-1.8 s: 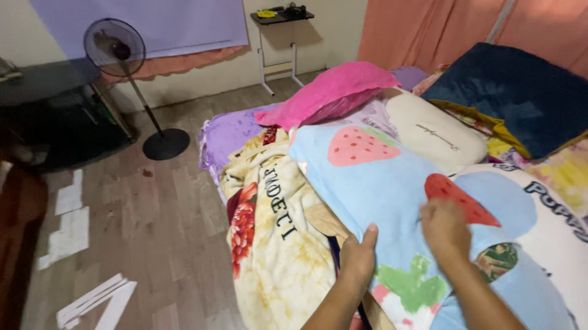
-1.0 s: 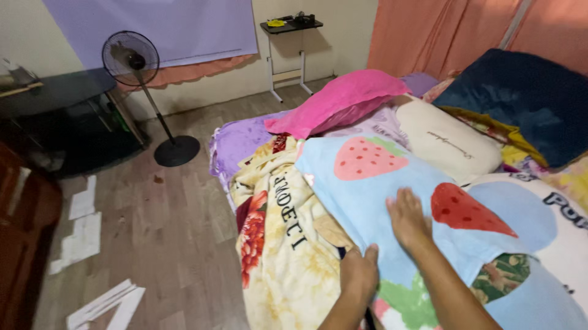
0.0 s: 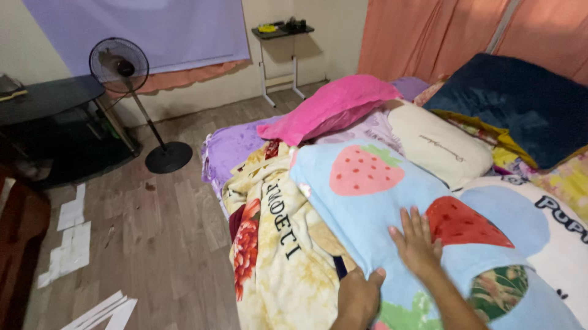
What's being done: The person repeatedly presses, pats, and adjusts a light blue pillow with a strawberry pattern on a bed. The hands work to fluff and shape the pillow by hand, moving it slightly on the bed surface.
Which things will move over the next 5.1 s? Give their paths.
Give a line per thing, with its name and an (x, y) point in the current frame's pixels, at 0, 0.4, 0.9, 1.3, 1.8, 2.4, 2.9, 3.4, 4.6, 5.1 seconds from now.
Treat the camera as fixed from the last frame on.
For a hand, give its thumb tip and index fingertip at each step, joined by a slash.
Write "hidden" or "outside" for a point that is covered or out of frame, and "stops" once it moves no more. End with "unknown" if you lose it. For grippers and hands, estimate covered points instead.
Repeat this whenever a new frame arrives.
light blue strawberry pillow: (421, 243) (420, 245) (434, 249) (426, 247) (415, 244) (409, 248) (410, 244) (407, 234) (398, 219) (396, 219)
left hand: (381, 271)/(368, 277) (358, 223)/(334, 221) (385, 243)/(375, 253) (383, 256)/(374, 267) (376, 256)/(367, 268) (346, 243)/(336, 252) (357, 246)/(347, 259) (357, 249)/(345, 257) (335, 219)/(325, 232) (314, 199)/(293, 201)
right hand: (394, 225)/(409, 203) (385, 221)/(408, 204) (411, 209)/(430, 202) (411, 207)/(420, 206) (387, 207)/(394, 193) (364, 237)/(379, 213) (376, 217)/(396, 201) (370, 217)/(386, 201) (358, 187)/(369, 174) (357, 210)/(361, 186)

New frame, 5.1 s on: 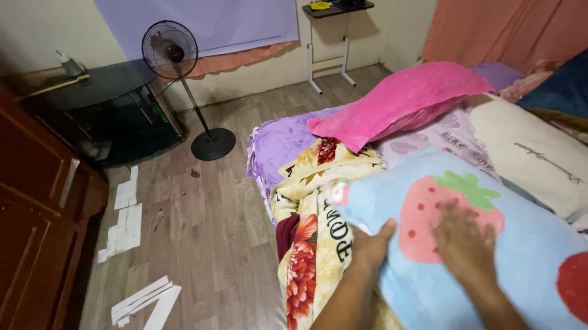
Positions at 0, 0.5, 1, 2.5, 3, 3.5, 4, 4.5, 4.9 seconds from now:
light blue strawberry pillow: (505, 264) (502, 258) (483, 257) (544, 281) (516, 251) (521, 284) (524, 286) (533, 304) (536, 297)
left hand: (389, 225)/(358, 221) (411, 257)/(397, 244) (371, 235)/(357, 243) (491, 292)/(434, 261) (424, 226)/(409, 206) outside/(495, 292) outside outside/(463, 326) (476, 278)/(477, 254)
right hand: (440, 239)/(448, 209) (423, 212)/(432, 189) (407, 242)/(415, 220) (500, 263)/(511, 244) (518, 253)/(525, 233) (512, 268)/(517, 251) (539, 292)/(543, 272) outside/(571, 300) outside/(585, 304)

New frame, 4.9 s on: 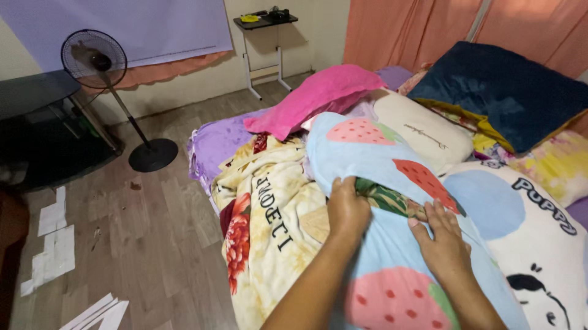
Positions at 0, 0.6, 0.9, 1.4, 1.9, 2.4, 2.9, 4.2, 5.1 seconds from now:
light blue strawberry pillow: (395, 206) (389, 205) (388, 208) (384, 209) (390, 214) (387, 214) (390, 213) (381, 212) (381, 206)
left hand: (354, 197)/(355, 181) (406, 265)/(390, 228) (406, 266)/(379, 224) (408, 269)/(378, 211) (406, 287)/(383, 218) (398, 285)/(373, 220) (396, 281)/(372, 218) (385, 277)/(371, 229) (387, 264)/(372, 219)
right hand: (413, 230)/(429, 210) (399, 224)/(404, 210) (397, 222)/(399, 220) (393, 233)/(397, 226) (404, 233)/(397, 234) (405, 227)/(396, 233) (399, 229)/(391, 233) (391, 233)/(389, 239) (394, 238)/(396, 242)

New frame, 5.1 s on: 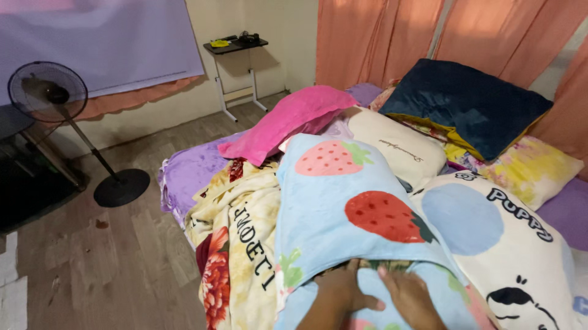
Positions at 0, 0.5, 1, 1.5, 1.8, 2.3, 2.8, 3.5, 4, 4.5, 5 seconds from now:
left hand: (382, 311)/(360, 259) (394, 328)/(352, 269) (385, 320)/(353, 267) (392, 314)/(360, 258) (387, 316)/(365, 262) (393, 301)/(376, 260) (378, 241)/(367, 231) (373, 206)/(371, 207) (347, 202)/(357, 201) (353, 205)/(364, 204) (367, 222)/(367, 222)
right hand: (385, 275)/(387, 278) (379, 287)/(380, 268) (389, 279)/(383, 263) (388, 255)/(394, 257) (386, 260)/(394, 270) (387, 251)/(392, 250) (404, 198)/(390, 209) (395, 203)/(372, 212) (411, 183)/(387, 189) (415, 199)/(402, 202) (392, 243)/(400, 233)

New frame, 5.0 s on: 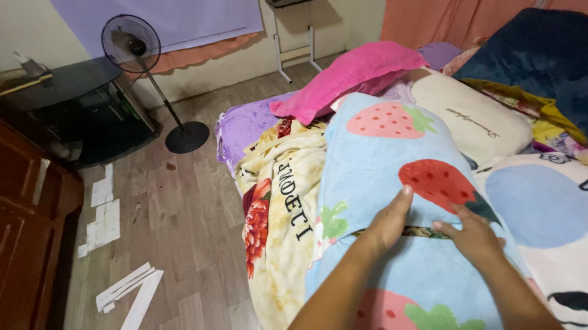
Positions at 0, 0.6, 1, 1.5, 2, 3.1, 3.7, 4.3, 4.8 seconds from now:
light blue strawberry pillow: (413, 213) (413, 217) (412, 219) (418, 219) (416, 223) (408, 226) (403, 232) (410, 226) (417, 225)
left hand: (408, 185)/(410, 188) (404, 200)/(391, 192) (401, 221)/(396, 199) (404, 215)/(402, 208) (399, 230)/(399, 231) (380, 232)/(379, 233) (378, 236)/(379, 240) (384, 238)/(385, 240) (411, 224)/(408, 223)
right hand: (435, 214)/(447, 206) (435, 215)/(439, 204) (439, 205)/(436, 200) (428, 236)/(441, 217) (470, 227)/(461, 224) (409, 210)/(430, 205) (476, 203)/(466, 217) (423, 215)/(434, 214) (441, 215)/(434, 224)

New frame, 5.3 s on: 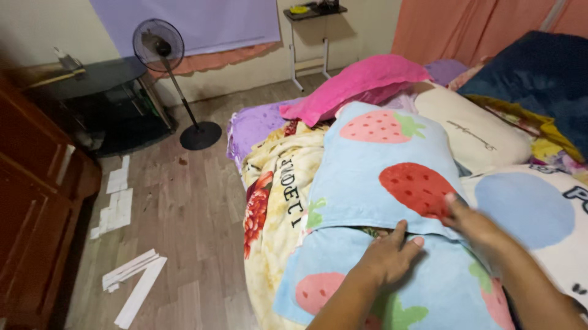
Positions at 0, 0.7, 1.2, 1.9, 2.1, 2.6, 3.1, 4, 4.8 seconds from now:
left hand: (418, 241)/(398, 222) (409, 240)/(393, 228) (403, 242)/(390, 232) (364, 221)/(368, 213) (356, 223)/(360, 218) (350, 232)/(355, 227) (366, 232)/(369, 223) (385, 242)/(379, 231) (370, 238)/(370, 231)
right hand: (452, 197)/(442, 210) (420, 230)/(431, 223) (430, 212)/(426, 215) (407, 201)/(407, 200) (435, 178)/(427, 190) (412, 175)/(415, 189) (432, 180)/(437, 183) (430, 219)/(467, 209) (433, 206)/(438, 205)

